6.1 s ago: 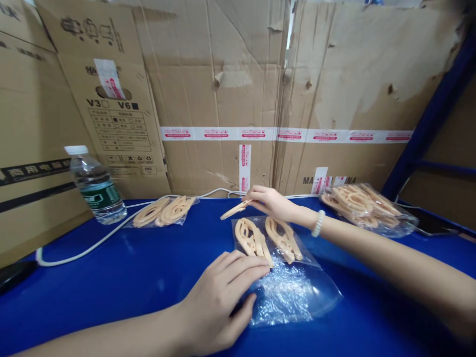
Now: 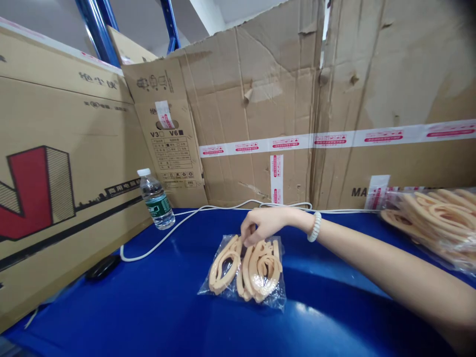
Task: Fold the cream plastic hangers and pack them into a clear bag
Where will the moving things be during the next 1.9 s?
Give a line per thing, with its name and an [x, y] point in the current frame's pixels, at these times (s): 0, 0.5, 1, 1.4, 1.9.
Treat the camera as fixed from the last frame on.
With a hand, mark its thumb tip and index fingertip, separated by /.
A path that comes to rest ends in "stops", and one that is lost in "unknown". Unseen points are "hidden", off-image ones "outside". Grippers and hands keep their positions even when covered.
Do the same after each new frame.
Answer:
small clear bag of folded cream hangers: [244, 270] [246, 271] [249, 273] [250, 268] [247, 229]
right hand: [247, 247]/[245, 244] [246, 263]/[249, 248] [251, 261]/[246, 241] [247, 252]/[247, 242] [270, 227]/[262, 218]

